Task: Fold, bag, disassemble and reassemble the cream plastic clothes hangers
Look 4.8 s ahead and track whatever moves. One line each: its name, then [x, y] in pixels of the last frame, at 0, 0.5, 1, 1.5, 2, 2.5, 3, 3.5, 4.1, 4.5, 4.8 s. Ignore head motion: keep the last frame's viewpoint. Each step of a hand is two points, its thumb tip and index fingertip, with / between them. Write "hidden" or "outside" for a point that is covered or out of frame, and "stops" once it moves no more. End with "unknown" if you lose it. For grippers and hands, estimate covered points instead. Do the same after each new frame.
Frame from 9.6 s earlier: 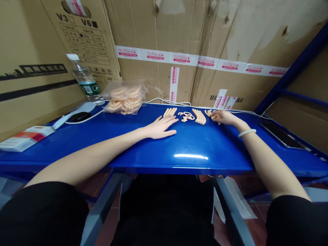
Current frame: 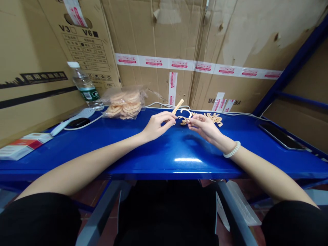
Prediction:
cream plastic hanger hook: [188, 113] [193, 109] [200, 116] [193, 117] [188, 119] [187, 119] [189, 120] [190, 120] [186, 121] [182, 116] [182, 116]
cream plastic hanger arm: [176, 109] [175, 114] [168, 111] [163, 124] [163, 126] [163, 128] [164, 129] [163, 126] [169, 120] [165, 118] [165, 118]
left hand: [175, 122]/[176, 125] [176, 126]/[174, 111] [176, 123]/[171, 120] [180, 132]/[173, 131] [180, 134]/[175, 133] [180, 134]/[173, 134] [180, 135]/[173, 135] [183, 136]/[176, 127] [182, 135]/[176, 126] [177, 129]/[172, 122] [177, 129]/[172, 121]
right hand: [188, 120]/[193, 120] [187, 123]/[189, 118] [186, 124]/[190, 122] [182, 128]/[184, 127] [180, 128]/[182, 128] [180, 130]/[184, 128] [180, 131]/[185, 129] [180, 131]/[185, 129] [177, 132]/[181, 131] [196, 119]/[194, 118] [196, 124]/[193, 124]

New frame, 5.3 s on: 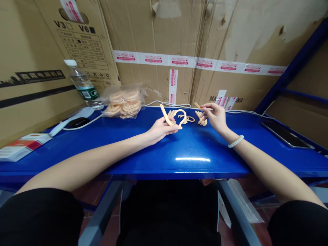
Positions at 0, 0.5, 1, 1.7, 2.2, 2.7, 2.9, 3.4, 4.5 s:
cream plastic hanger hook: [183, 115] [185, 116] [192, 128] [177, 121] [179, 121] [181, 120] [182, 119] [181, 112] [183, 120]
cream plastic hanger arm: [166, 117] [167, 117] [167, 118] [166, 119] [168, 119] [169, 119] [169, 119] [163, 115] [174, 126]
cream plastic hanger arm: [201, 109] [196, 115] [196, 110] [193, 116] [192, 117] [191, 117] [191, 117] [193, 125] [198, 127]
left hand: [179, 128]/[174, 120] [181, 130]/[175, 121] [181, 131]/[174, 122] [181, 134]/[173, 125] [180, 135]/[174, 126] [181, 135]/[174, 127] [182, 134]/[176, 127] [171, 119]/[168, 117] [173, 130]/[175, 128]
right hand: [201, 108]/[201, 108] [194, 113]/[195, 111] [185, 128]/[186, 121] [184, 130]/[184, 124] [184, 132]/[184, 126] [182, 133]/[183, 128] [180, 132]/[183, 127] [199, 126]/[200, 124] [201, 124]/[204, 125]

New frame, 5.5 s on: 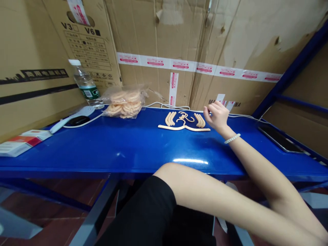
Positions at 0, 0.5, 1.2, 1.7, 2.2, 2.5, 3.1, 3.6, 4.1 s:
cream plastic hanger hook: [189, 119] [189, 119] [189, 119] [189, 119] [189, 119] [189, 119] [189, 119] [187, 118] [202, 102]
right hand: [205, 106]/[210, 115] [209, 105]/[213, 114] [202, 110]/[206, 118] [195, 118]/[194, 119] [200, 115]/[197, 115] [207, 127]/[207, 125] [196, 122]/[193, 121] [190, 123]/[187, 124] [206, 109]/[202, 104]

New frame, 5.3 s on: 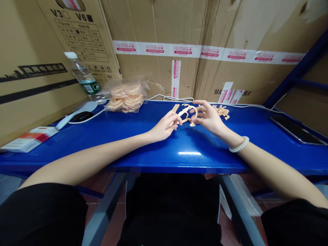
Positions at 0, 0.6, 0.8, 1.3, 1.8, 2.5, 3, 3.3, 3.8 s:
cream plastic hanger hook: [193, 111] [198, 105] [198, 107] [199, 109] [193, 110] stops
cream plastic hanger arm: [180, 114] [172, 114] [172, 113] [166, 117] [166, 117] [166, 122] stops
left hand: [178, 125]/[181, 126] [178, 117]/[177, 115] [180, 119]/[176, 117] [181, 123]/[174, 122] [181, 123]/[174, 122] [182, 127]/[176, 128] stops
right hand: [191, 122]/[192, 104] [190, 112]/[196, 112] [187, 120]/[194, 116] [188, 121]/[190, 119] [186, 122]/[189, 122] [185, 123]/[185, 124] [184, 124]/[185, 125] [184, 123]/[188, 124] [182, 123]/[189, 123]

